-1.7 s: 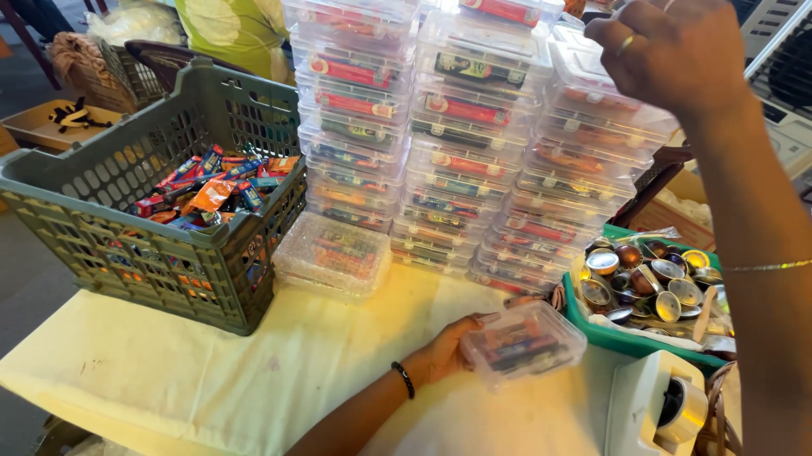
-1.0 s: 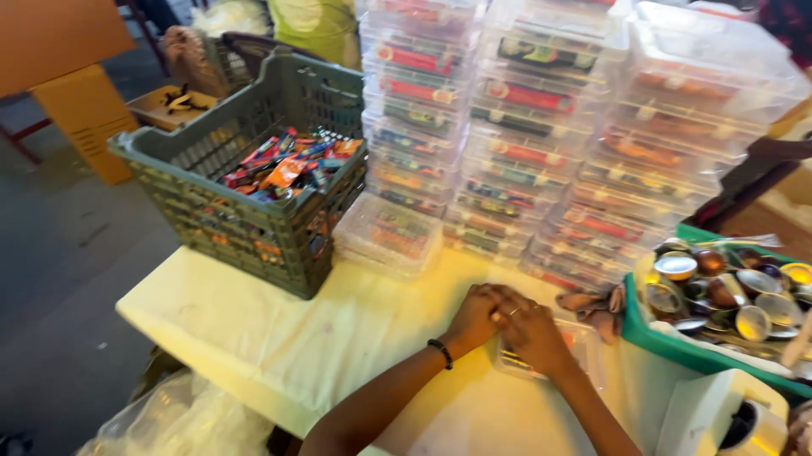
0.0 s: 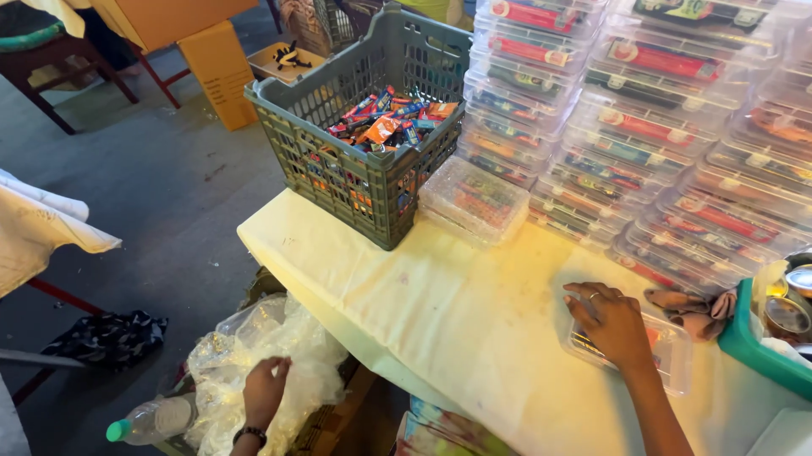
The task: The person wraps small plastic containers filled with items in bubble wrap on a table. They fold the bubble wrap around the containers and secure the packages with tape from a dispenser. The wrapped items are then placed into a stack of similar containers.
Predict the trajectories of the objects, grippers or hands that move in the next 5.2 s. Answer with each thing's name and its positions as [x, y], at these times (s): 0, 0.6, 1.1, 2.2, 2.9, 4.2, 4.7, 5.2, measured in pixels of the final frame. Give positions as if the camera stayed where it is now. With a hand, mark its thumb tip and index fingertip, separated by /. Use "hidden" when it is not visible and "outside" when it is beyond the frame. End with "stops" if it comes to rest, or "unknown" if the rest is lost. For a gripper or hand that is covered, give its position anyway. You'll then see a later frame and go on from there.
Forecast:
bubble wrap sheet: hidden [257, 334] [241, 298] [571, 277] [590, 252] [540, 300] [542, 301] [535, 300]
left hand: [289, 361]/[284, 364] [259, 317]/[262, 315] [213, 280]/[217, 279] [580, 330]/[604, 319] [521, 231]/[524, 211] [556, 306]/[575, 294] [561, 311]/[573, 291] [552, 310]/[558, 295]
right hand: [570, 305]/[567, 291] [576, 305]/[574, 291] [577, 309]/[575, 293] [676, 322]/[664, 309] [652, 317]/[654, 312] [610, 439]/[602, 432] unknown

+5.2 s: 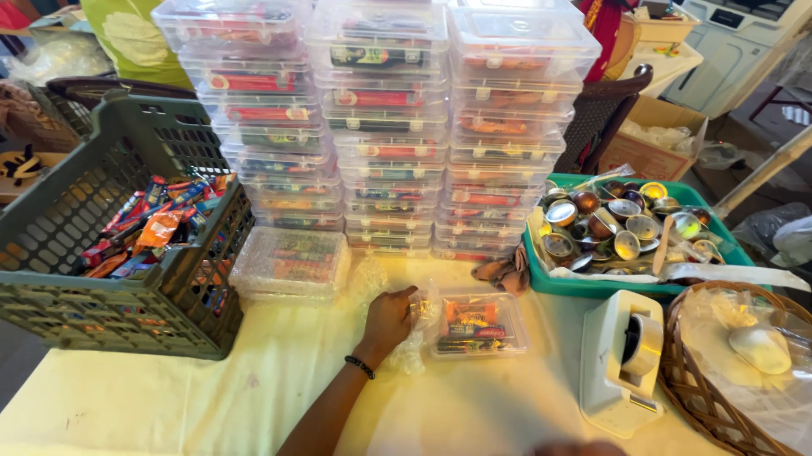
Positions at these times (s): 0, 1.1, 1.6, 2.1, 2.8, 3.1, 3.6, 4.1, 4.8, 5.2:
bubble wrap sheet: [396, 317] [407, 329] [421, 316] [417, 315] [430, 315] [419, 307] [430, 305] [458, 295] [462, 304] [443, 313]
left hand: [413, 318]/[411, 301] [441, 329]/[438, 297] [444, 328]/[447, 302] [447, 319]/[442, 285] [446, 339]/[450, 327] [443, 314]/[446, 298] [451, 315]/[455, 303] [450, 334]/[455, 332] [453, 335]/[443, 340] [470, 354]/[437, 352]

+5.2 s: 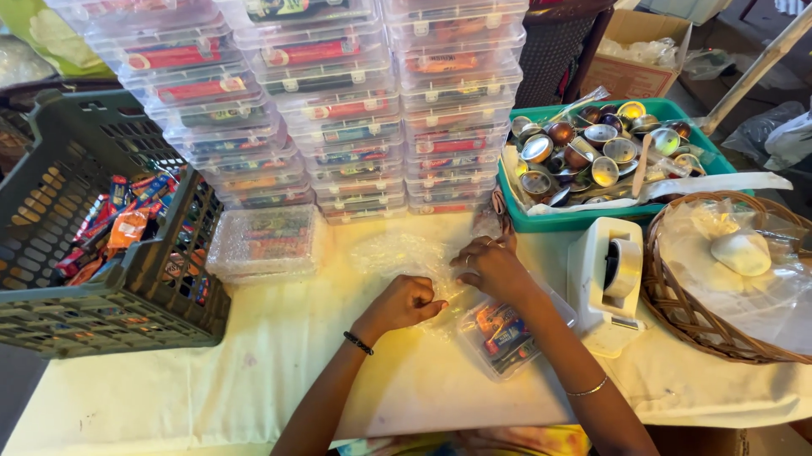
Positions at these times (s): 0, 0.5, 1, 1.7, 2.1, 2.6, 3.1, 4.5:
bubble wrap sheet: [416, 269] [446, 265] [448, 259] [437, 261] [406, 282] [401, 367] [369, 356] [346, 336]
left hand: [445, 305]/[414, 308] [429, 295]/[399, 303] [397, 259]/[371, 229] [370, 251]/[350, 220] [336, 235]/[332, 218] [332, 397]/[346, 388] [351, 401]/[361, 384] [434, 342]/[436, 317]
right hand: [460, 281]/[454, 266] [512, 218]/[515, 220] [527, 218]/[525, 210] [536, 205]/[530, 215] [481, 252]/[498, 242] [463, 332]/[431, 306] [390, 289]/[382, 293] [421, 303]/[418, 282]

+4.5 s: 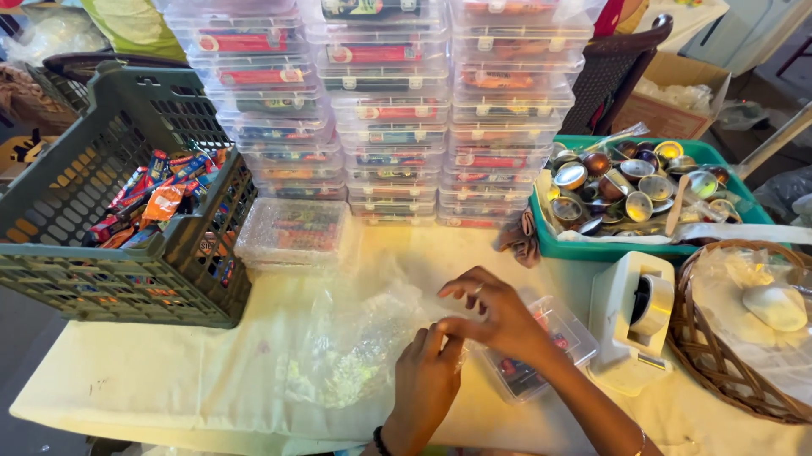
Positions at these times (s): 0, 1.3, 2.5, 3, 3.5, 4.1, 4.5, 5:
clear plastic container of sachets: [538, 352] [538, 352] [491, 313] [418, 288] [435, 285] [432, 301] stops
bubble wrap sheet: [370, 339] [408, 298] [405, 313] [425, 329] [431, 336] [434, 348] [431, 354] [436, 344]
left hand: [455, 358]/[460, 333] [456, 366]/[475, 336] [480, 332]/[476, 310] [506, 346]/[496, 314] [525, 387]/[509, 354] [530, 435]/[527, 416] [419, 405]/[392, 346] [363, 440]/[374, 432]
right hand: [450, 317]/[448, 296] [478, 255]/[478, 258] [513, 342]/[495, 316] [418, 310]/[402, 270] [442, 311]/[420, 276] [433, 316]/[407, 294] [522, 361]/[485, 357] [544, 418]/[535, 412]

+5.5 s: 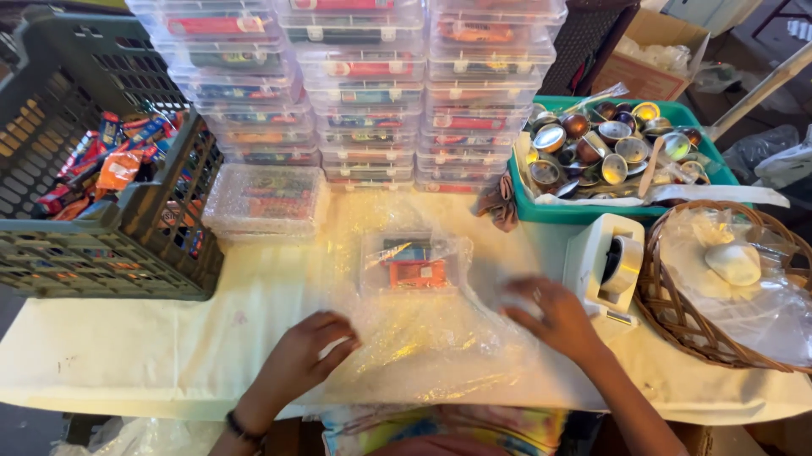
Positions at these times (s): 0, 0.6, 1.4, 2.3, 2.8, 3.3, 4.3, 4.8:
clear plastic container of sachets: [410, 263] [410, 263] [404, 282] [419, 286] stops
bubble wrap sheet: [416, 307] [405, 292] [407, 304] [424, 309] [429, 304] [412, 302] [425, 268] [440, 258]
left hand: [356, 363]/[357, 356] [479, 401]/[460, 370] [487, 389]/[516, 358] [498, 420]/[523, 375] [405, 372]/[433, 357] [336, 392]/[350, 368] [437, 326]/[443, 292] [438, 308]/[445, 282]
right hand: [504, 314]/[505, 291] [468, 231]/[460, 198] [428, 322]/[383, 267] [458, 283]/[422, 277] [541, 329]/[490, 316] [526, 335]/[505, 320] [506, 259]/[497, 239] [503, 231]/[505, 218]

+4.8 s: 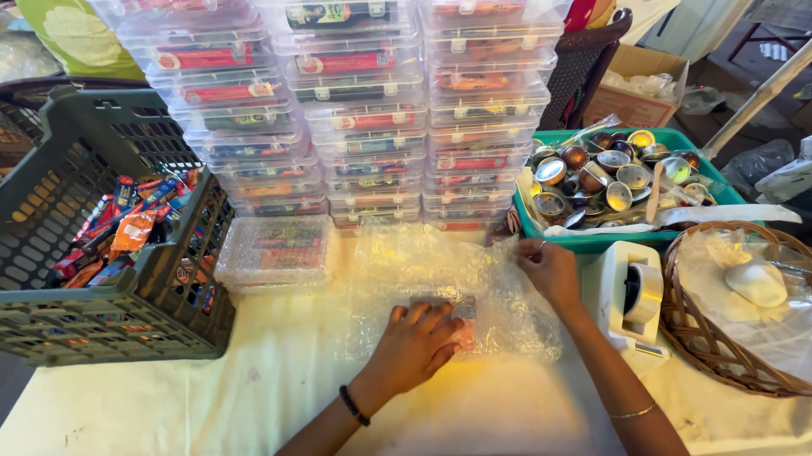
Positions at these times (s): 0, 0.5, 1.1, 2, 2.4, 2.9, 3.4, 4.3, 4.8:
clear plastic container of sachets: [438, 323] [433, 321] [443, 350] [444, 389] stops
bubble wrap sheet: [450, 298] [424, 301] [438, 338] [452, 359] [456, 367] [454, 361] [440, 363] [457, 357] [445, 358]
left hand: [453, 349]/[458, 322] [448, 329]/[462, 296] [458, 320]/[463, 300] [462, 357]/[466, 333] [465, 354]/[459, 339] [460, 355]/[470, 338] [461, 344]/[471, 320] [462, 345]/[478, 308] [443, 312]/[474, 301]
right hand: [510, 266]/[511, 252] [456, 357]/[445, 319] [493, 358]/[471, 328] [525, 280]/[511, 260] [476, 311]/[462, 280] [497, 276]/[485, 262] [462, 402]/[449, 377] [539, 306]/[553, 285] [437, 397]/[432, 343]

